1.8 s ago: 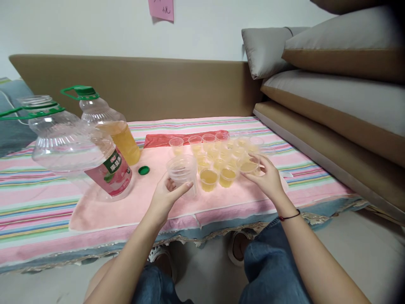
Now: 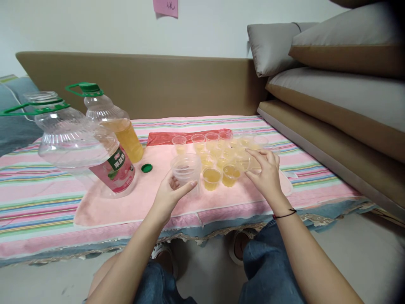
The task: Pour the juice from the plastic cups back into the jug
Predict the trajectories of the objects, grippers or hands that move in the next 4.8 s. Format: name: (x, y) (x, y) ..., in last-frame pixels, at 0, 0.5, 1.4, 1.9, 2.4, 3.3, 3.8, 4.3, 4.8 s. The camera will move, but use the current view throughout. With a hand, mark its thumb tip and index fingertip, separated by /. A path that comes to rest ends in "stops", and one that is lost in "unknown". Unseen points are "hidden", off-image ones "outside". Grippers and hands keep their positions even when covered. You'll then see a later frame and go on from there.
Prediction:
stack of empty clear plastic cups: (187, 172) (187, 172) (183, 174) (178, 179) (170, 185) (166, 185) (169, 185) (198, 187) (213, 189)
empty clear plastic cup: (251, 163) (250, 163) (287, 142) (287, 144) (274, 146) (287, 138) (286, 138) (264, 144) (228, 173)
left hand: (199, 180)/(193, 165) (199, 179)/(193, 165) (199, 175)/(192, 164) (195, 176)/(184, 163) (184, 182)/(176, 170) (180, 185)/(171, 170) (182, 183)/(174, 170) (210, 194)/(203, 178) (223, 207)/(214, 180)
right hand: (248, 169)/(245, 151) (247, 169)/(246, 150) (277, 142)/(294, 137) (287, 147)/(291, 135) (286, 147)/(277, 137) (288, 142)/(283, 130) (286, 143)/(286, 130) (266, 142)/(265, 136) (227, 187)/(213, 165)

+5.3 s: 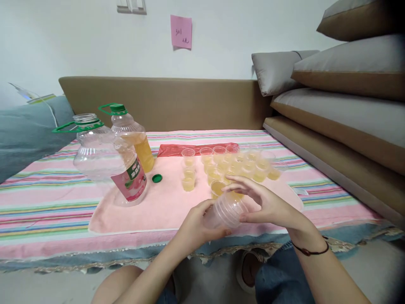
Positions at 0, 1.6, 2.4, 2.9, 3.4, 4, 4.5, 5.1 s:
stack of empty clear plastic cups: (225, 212) (305, 159) (304, 166) (304, 166) (304, 166) (304, 166) hidden hidden
clear plastic cup of juice: (237, 186) (237, 186) (237, 188) (238, 191) (246, 184) (191, 150) (127, 133) (126, 134)
open clear jug with pink label and green handle: (113, 161) (113, 161) (113, 161) (113, 161) (112, 165) (126, 168) (133, 173) (135, 173)
right hand: (237, 219)/(226, 178) (306, 155)/(306, 143) (236, 194)/(239, 179) (233, 194)/(238, 181) (241, 186)/(244, 170) (174, 151)/(184, 132) (92, 128)/(112, 115) (93, 133)/(112, 117)

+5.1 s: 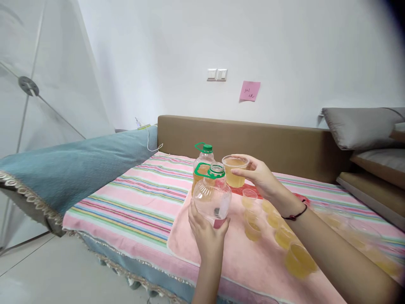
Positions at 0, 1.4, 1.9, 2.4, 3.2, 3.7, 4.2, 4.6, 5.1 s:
clear plastic cup of juice: (235, 171) (236, 166) (236, 164) (236, 163) (237, 160) (237, 158) stops
right hand: (230, 171)/(231, 157) (227, 168)/(226, 155) (226, 168)/(225, 155) (225, 169)/(223, 156) stops

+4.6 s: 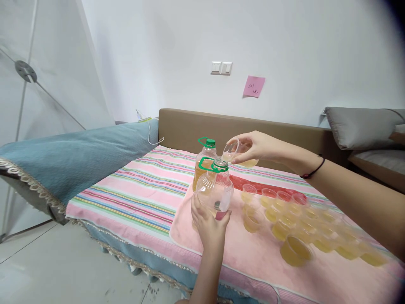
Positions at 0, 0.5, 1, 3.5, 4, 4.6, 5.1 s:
clear plastic cup of juice: (240, 152) (240, 152) (240, 150) outside hidden hidden hidden
right hand: (229, 162)/(226, 150) (228, 162)/(226, 151) (228, 163)/(226, 152) outside outside (320, 263)/(313, 241) (292, 245)/(298, 233)

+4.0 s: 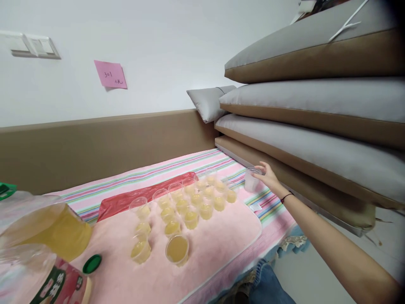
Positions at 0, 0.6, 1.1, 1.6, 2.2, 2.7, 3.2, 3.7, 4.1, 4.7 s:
clear plastic cup of juice: (178, 250) (178, 250) (184, 257) (177, 267) (74, 266) outside outside outside outside outside
right hand: (250, 171)/(258, 161) (191, 273)/(191, 243) (168, 275)/(181, 242) (157, 293)/(171, 250) outside/(50, 247) outside outside outside outside outside

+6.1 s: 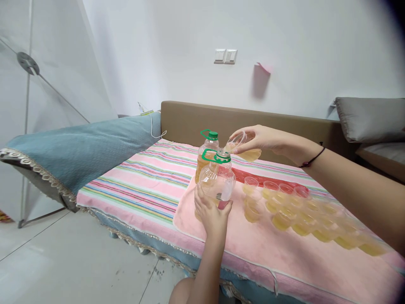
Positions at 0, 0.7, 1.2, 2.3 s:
clear plastic cup of juice: (244, 146) (243, 144) (242, 142) (223, 141)
right hand: (232, 152)/(230, 143) (230, 152)/(228, 142) (229, 154)/(227, 146) (223, 150)/(217, 147)

